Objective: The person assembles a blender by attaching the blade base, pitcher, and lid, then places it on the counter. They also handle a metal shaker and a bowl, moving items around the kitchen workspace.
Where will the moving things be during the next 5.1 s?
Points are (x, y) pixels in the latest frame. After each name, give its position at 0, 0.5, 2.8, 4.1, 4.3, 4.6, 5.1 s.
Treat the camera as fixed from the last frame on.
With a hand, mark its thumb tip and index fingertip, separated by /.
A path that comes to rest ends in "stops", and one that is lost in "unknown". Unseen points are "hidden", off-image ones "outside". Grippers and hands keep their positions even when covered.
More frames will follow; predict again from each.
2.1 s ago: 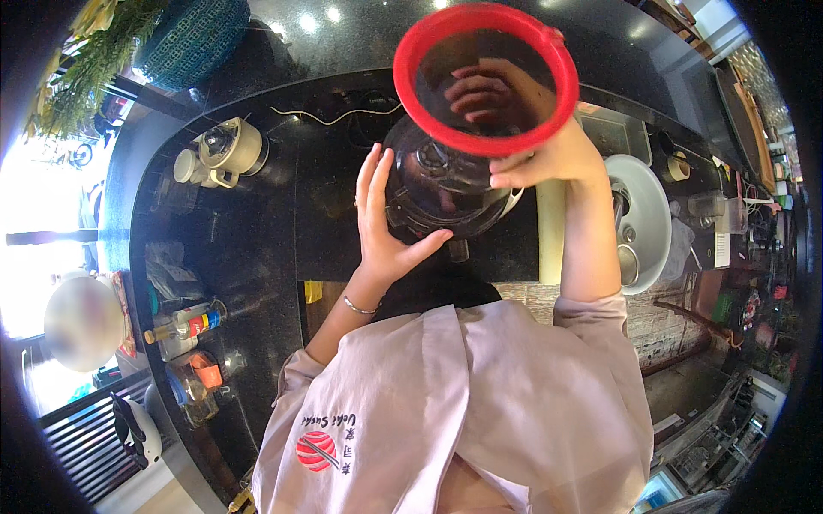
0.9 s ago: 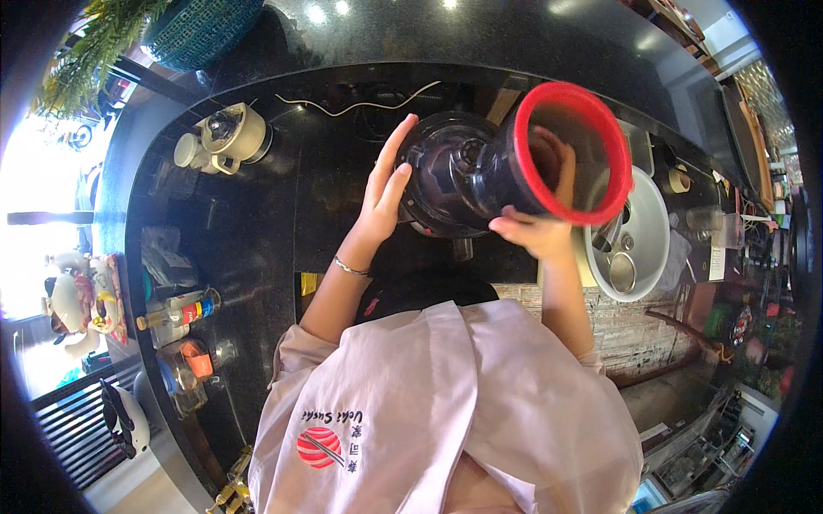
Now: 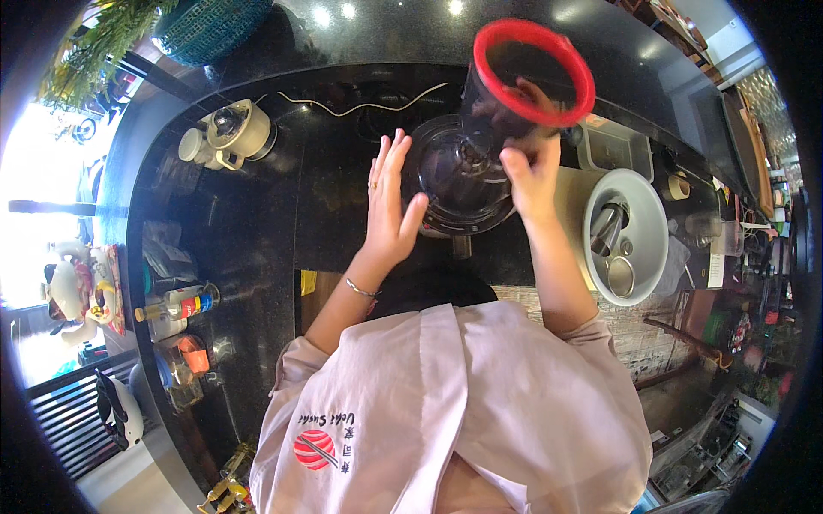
juicer lid with red-rimmed chute: (504, 116) (504, 118) (535, 110) stops
clear plastic pulp container: (724, 238) (724, 238) (724, 249) (773, 246) (772, 219) (583, 249) (367, 283)
left hand: (429, 197)/(403, 142) (470, 246)/(390, 151) (403, 193)/(390, 181) (342, 269)/(339, 253) (326, 273)/(326, 257) (334, 293)/(345, 275) (341, 265)/(348, 257)
right hand: (489, 152)/(526, 86) (498, 163)/(504, 104) (715, 270)/(723, 270) (766, 303)/(768, 296) (778, 280)/(783, 259) (642, 259)/(644, 243) (428, 266)/(417, 253)

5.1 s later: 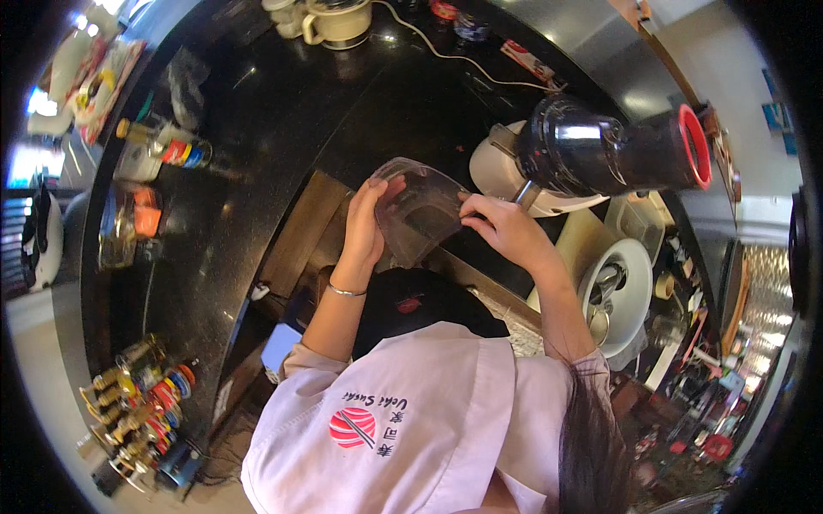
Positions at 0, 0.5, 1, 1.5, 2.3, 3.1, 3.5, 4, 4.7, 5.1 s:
clear plastic pulp container: (418, 208) (442, 148) (436, 108) (581, 187) hidden hidden hidden hidden hidden hidden
small round metal strainer: (598, 326) (598, 326) (598, 326) (598, 326) (601, 315) (629, 208) (633, 218) stops
metal shaker cup: (602, 289) (602, 289) (602, 289) (602, 289) (602, 289) (602, 289) (602, 274) (592, 271) (585, 281) (576, 266)
small metal shaker cap: (607, 307) (607, 307) (607, 307) (607, 307) hidden (591, 298) (618, 287) (616, 292) (613, 300) (619, 312)
left hand: (382, 182)/(391, 179) (406, 129)/(411, 124) (406, 95)/(416, 93) (561, 245)/(561, 238) (601, 299)/(600, 296) (625, 207)/(629, 186) (604, 286)/(617, 264) (599, 296)/(618, 264) (602, 308)/(617, 274) (605, 291)/(609, 264)
right hand: (472, 226)/(469, 209) (512, 298)/(528, 251) (581, 331)/(599, 307) (655, 342)/(654, 337) (603, 315)/(603, 291) (581, 307)/(590, 291) (612, 287)/(609, 283) (603, 286)/(613, 251) (620, 285)/(610, 288) (625, 300)/(614, 298)

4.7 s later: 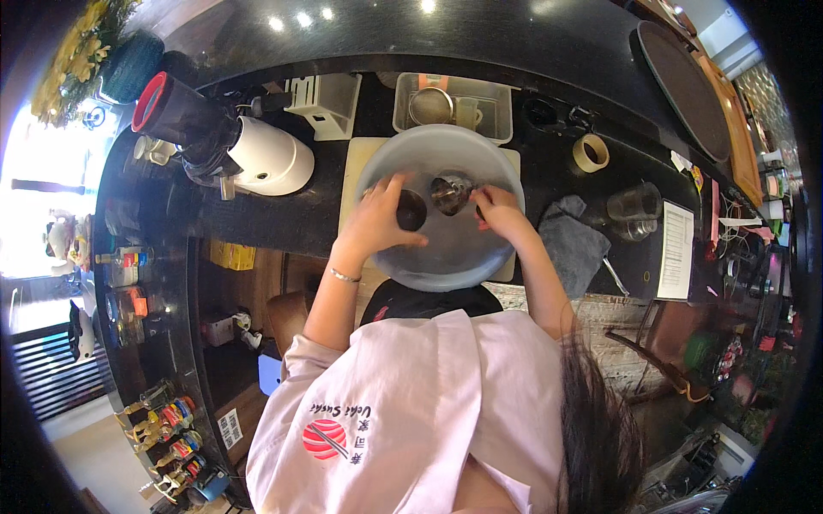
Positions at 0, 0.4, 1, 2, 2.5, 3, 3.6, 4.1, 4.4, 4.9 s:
metal shaker cup: (409, 211) (391, 202) (401, 215) (398, 222) (451, 210) (469, 113) (482, 100) (482, 112) stops
metal shaker strainer top: (450, 193) (459, 187) (405, 204) (397, 215) (460, 203) (462, 107) (476, 91) stops
small metal shaker cap: (481, 212) (491, 223) (484, 214) (393, 209) (459, 199) (451, 104) (459, 92) (466, 83) stops
pale blue plastic basin: (440, 208) (440, 208) (440, 208) (440, 208) (440, 208) (429, 208) (392, 212) (381, 214) (376, 208) (391, 210)
clear plastic shaker lid: (637, 227) (637, 227) (637, 227) (637, 227) (637, 227) (637, 227) (637, 227) (638, 223) (638, 221) (671, 218)
left hand: (420, 232)/(412, 182) (460, 207)/(456, 175) (423, 224)/(398, 189) (414, 231)/(393, 181) (466, 241)/(433, 159) (361, 222)/(340, 188) (326, 231)/(305, 203) (320, 207)/(297, 186) (329, 210)/(292, 193) (497, 215)/(485, 186)
right hand: (475, 190)/(474, 201) (490, 204)/(479, 210) (486, 198)/(473, 194) (400, 241)/(386, 190) (445, 231)/(473, 169) (476, 135)/(478, 89) (465, 114)/(495, 85) (622, 212)/(633, 201) (627, 220)/(647, 215) (675, 220)/(682, 213)

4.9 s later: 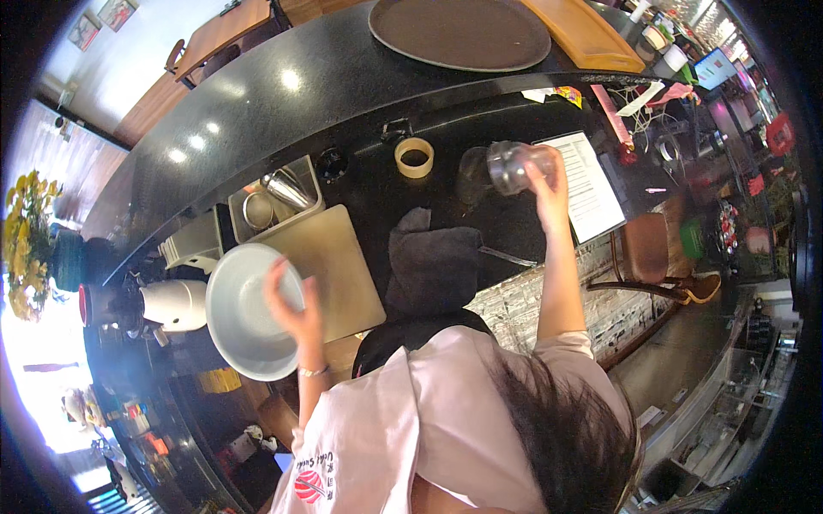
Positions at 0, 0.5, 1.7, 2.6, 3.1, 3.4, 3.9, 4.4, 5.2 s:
clear plastic shaker cup: (476, 172) (473, 179) (489, 176) (481, 182) (372, 160) (369, 141) (368, 150) stops
clear plastic shaker lid: (517, 167) (586, 157) (508, 150) (487, 169) (367, 145) (365, 142) (360, 137) stops
gray cloth: (433, 263) (433, 263) (433, 263) (433, 263) (433, 263) (433, 263) (436, 260) (447, 235) (479, 220)
thin clear plastic wrapper: (509, 257) (509, 257) (509, 257) (509, 257) (504, 255) (501, 254) (496, 253) (511, 276) (531, 308)
left hand: (311, 283)/(282, 268) (494, 211)/(479, 153) (505, 193)/(489, 149) (469, 229)/(442, 176) (382, 305)/(348, 278) (372, 309)/(343, 284) (418, 296)/(418, 262) (467, 230)/(469, 203) (480, 232)/(488, 213)
right hand: (524, 166)/(533, 151) (570, 147)/(571, 144) (492, 152)/(502, 141) (468, 199)/(491, 154) (365, 179)/(382, 135) (361, 156)/(388, 120) (498, 261)/(508, 247) (558, 279)/(558, 283) (530, 319)/(531, 322)

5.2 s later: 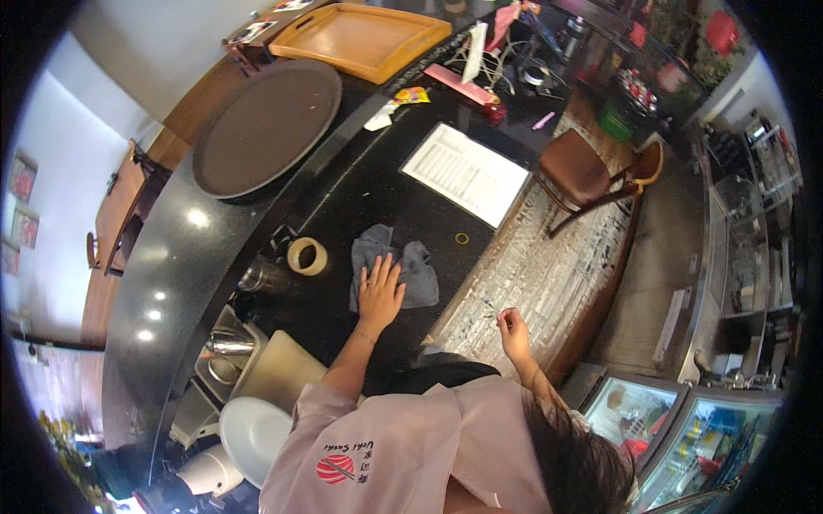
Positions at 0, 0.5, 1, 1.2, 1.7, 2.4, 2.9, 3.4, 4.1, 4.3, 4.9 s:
pale blue plastic basin: (256, 438) (256, 438) (278, 440) (281, 438) (284, 425) (442, 324) (610, 136) (680, 184) (660, 99) (657, 90) (651, 78)
gray cloth: (393, 270) (375, 240) (375, 240) (375, 240) (375, 240) (375, 240) hidden hidden hidden hidden hidden
thin clear plastic wrapper: (491, 308) hidden hidden hidden (450, 295) hidden hidden (654, 265) (663, 169) (663, 157) (678, 110)
left hand: (401, 280)/(397, 259) (406, 289)/(401, 267) (273, 489)/(271, 496) (295, 488)/(299, 498) (285, 477)/(274, 466) (415, 387)/(409, 379) (583, 126)/(581, 118) (663, 162)/(662, 158) (654, 94)/(649, 91) (653, 83)/(646, 79) (649, 73)/(643, 71)
right hand: (499, 317)/(501, 319) (490, 314)/(492, 314) (463, 321)/(466, 311) (430, 361)/(431, 353) (471, 282)/(477, 283) (480, 260)/(482, 256) (660, 298)/(653, 301) (660, 269)/(654, 279) (665, 174)/(665, 177) (664, 154)/(663, 156) (681, 107)/(686, 111)

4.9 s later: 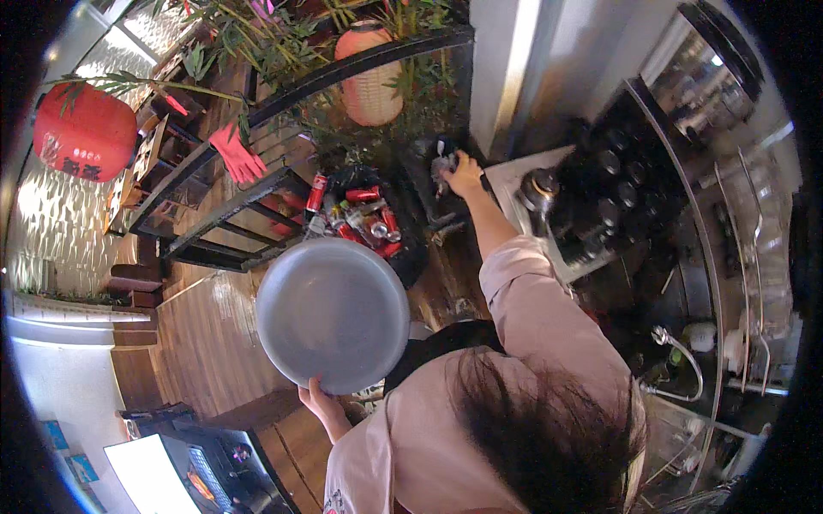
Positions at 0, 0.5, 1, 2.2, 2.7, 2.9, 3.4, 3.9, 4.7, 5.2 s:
pale blue plastic basin: (332, 315) (345, 217) (469, 212) hidden hidden hidden hidden hidden hidden hidden
thin clear plastic wrapper: (442, 171) (424, 145) hidden hidden hidden hidden hidden hidden hidden hidden
left hand: (318, 379)/(309, 368) (297, 238)/(298, 230) (404, 192)/(412, 186) (707, 290)/(727, 253) (619, 210)/(626, 196) (611, 195)/(617, 180) (638, 231)/(644, 217) (634, 263)/(644, 248) (642, 352)/(650, 334) (629, 401)/(640, 379)
right hand: (441, 170)/(458, 153) (438, 192)/(447, 183) (307, 210)/(313, 263) unknown

